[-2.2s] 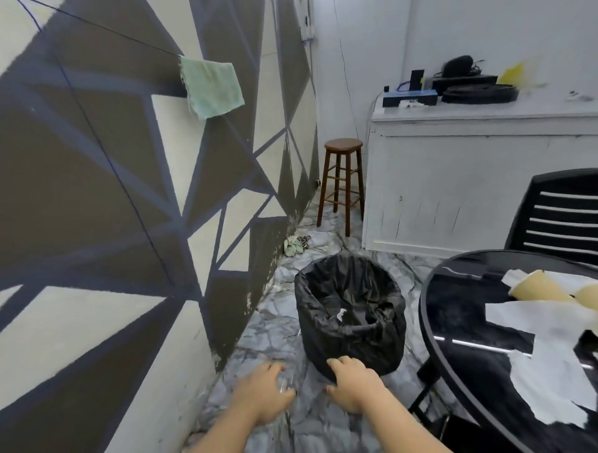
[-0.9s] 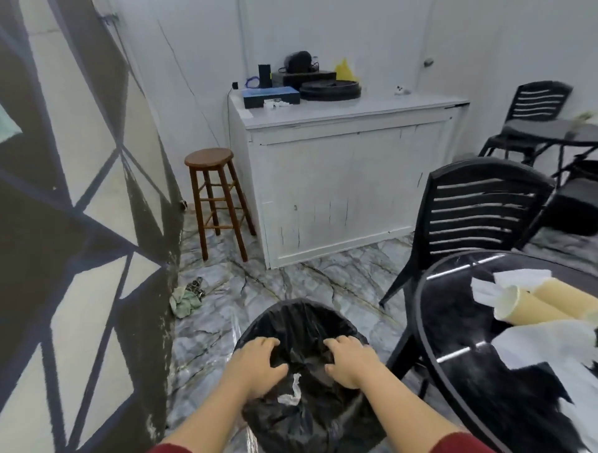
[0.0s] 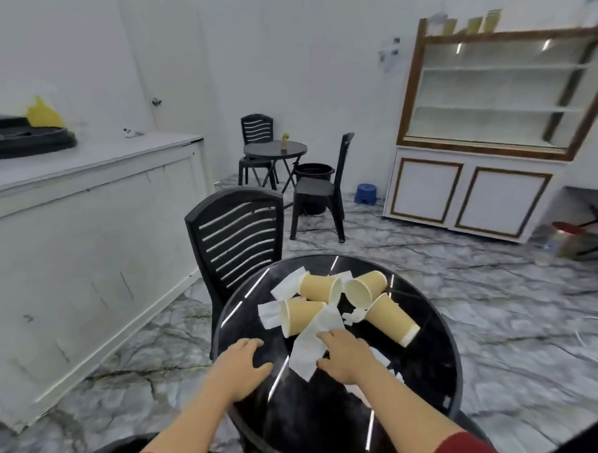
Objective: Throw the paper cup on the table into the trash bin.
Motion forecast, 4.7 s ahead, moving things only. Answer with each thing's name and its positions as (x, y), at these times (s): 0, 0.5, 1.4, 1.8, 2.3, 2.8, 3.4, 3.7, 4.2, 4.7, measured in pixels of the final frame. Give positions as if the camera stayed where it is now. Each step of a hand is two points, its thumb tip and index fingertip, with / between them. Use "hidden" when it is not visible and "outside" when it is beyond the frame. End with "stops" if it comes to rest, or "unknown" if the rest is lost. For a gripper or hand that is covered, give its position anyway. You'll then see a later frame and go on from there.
brown paper cup: (302, 316) (302, 316) (312, 305) (317, 296) (257, 300) outside outside outside outside hidden
brown paper cup: (392, 320) (392, 320) (383, 319) (384, 315) (318, 285) (153, 413) outside outside hidden hidden
left hand: (273, 360)/(262, 337) (324, 309)/(319, 293) (314, 302)/(315, 293) (317, 294)/(314, 285) (259, 300)/(254, 286) outside outside outside outside (201, 323)/(194, 300)
right hand: (317, 356)/(316, 326) (369, 319)/(369, 296) (372, 318)/(381, 286) (373, 314)/(383, 281) (308, 294)/(317, 254) (127, 436)/(138, 374) outside outside outside/(120, 423) (222, 325)/(231, 286)

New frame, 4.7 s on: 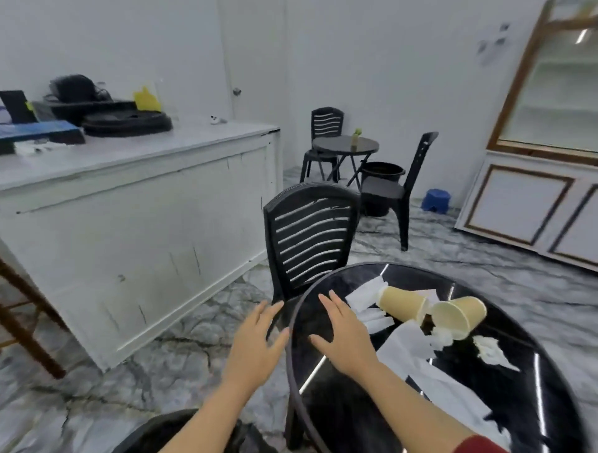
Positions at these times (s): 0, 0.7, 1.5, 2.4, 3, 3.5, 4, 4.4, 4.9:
brown paper cup: (403, 305) (409, 307) (407, 323) (409, 287) (228, 329) outside outside outside hidden
brown paper cup: (459, 316) (457, 311) (447, 330) (445, 298) (273, 325) outside outside outside hidden
left hand: (290, 326)/(282, 299) (426, 284)/(406, 263) (424, 293)/(390, 277) (433, 287)/(414, 258) (252, 327)/(220, 299) outside outside (167, 438)/(131, 423) (260, 363)/(239, 325)
right hand: (308, 332)/(319, 291) (464, 288)/(483, 267) (441, 295)/(477, 292) (435, 287)/(444, 262) (255, 326)/(261, 286) outside outside (180, 443)/(185, 392) (286, 371)/(299, 321)

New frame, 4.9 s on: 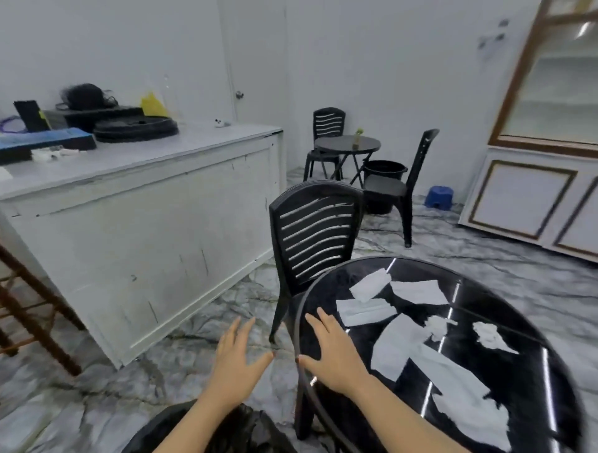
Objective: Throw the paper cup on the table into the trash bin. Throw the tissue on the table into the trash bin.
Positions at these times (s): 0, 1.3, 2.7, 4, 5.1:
long white tissue: (447, 374) (447, 374) (277, 347) outside outside
torn white tissue: (477, 419) (464, 403) (313, 344) outside outside
left hand: (272, 346)/(251, 312) (421, 352)/(410, 331) (275, 357)/(282, 341) outside (387, 351)/(356, 320)
right hand: (296, 353)/(306, 308) (459, 402)/(508, 387) (313, 353)/(301, 328) outside (409, 368)/(422, 325)

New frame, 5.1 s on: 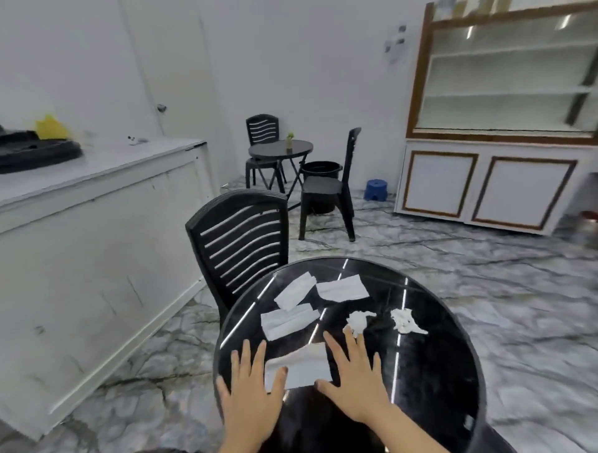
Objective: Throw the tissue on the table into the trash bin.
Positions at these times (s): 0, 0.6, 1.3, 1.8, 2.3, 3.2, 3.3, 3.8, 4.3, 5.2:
flat white tissue: (298, 367) (298, 367) (298, 367) (297, 379) (300, 375) outside outside outside outside hidden
crumpled white tissues: (383, 322) (383, 322) (383, 322) (368, 320) (359, 336) outside outside outside outside hidden
left hand: (286, 366)/(261, 337) (338, 344)/(313, 325) (330, 352)/(310, 347) (326, 348)/(310, 350) (319, 358)/(312, 344) outside outside outside outside (203, 352)/(184, 327)
right hand: (316, 376)/(327, 327) (383, 340)/(395, 305) (354, 324)/(363, 301) (356, 324)/(355, 308) (360, 347)/(349, 332) outside outside outside outside (247, 343)/(251, 311)

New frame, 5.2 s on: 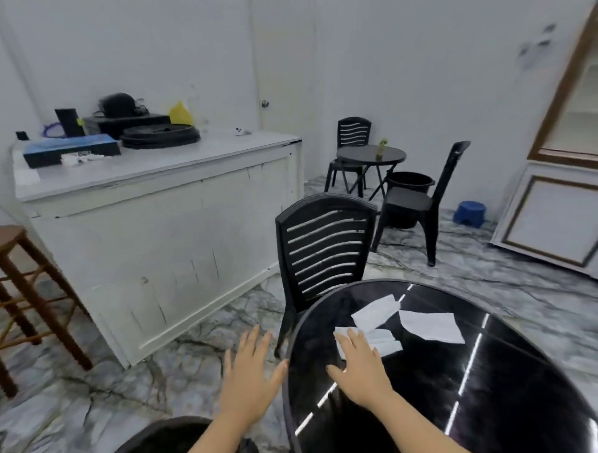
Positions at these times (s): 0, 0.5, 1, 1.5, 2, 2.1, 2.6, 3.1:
folded white tissues: (372, 329) (372, 329) (372, 329) (366, 337) (366, 342) (365, 345) (356, 379) (216, 425)
rectangular white tissue: (432, 327) (432, 327) (432, 327) (427, 326) (427, 328) (422, 333) (397, 358) (248, 401)
left hand: (288, 357)/(271, 324) (395, 341)/(369, 313) (396, 327)/(384, 300) (392, 336)/(383, 317) (386, 323)/(380, 326) (385, 324)/(381, 332) (376, 359)/(376, 362) (211, 423)/(210, 410)
right hand: (328, 360)/(335, 325) (436, 335)/(446, 313) (427, 326)/(440, 306) (410, 321)/(426, 305) (418, 320)/(420, 312) (418, 330)/(416, 318) (392, 357)/(387, 341) (250, 398)/(243, 382)

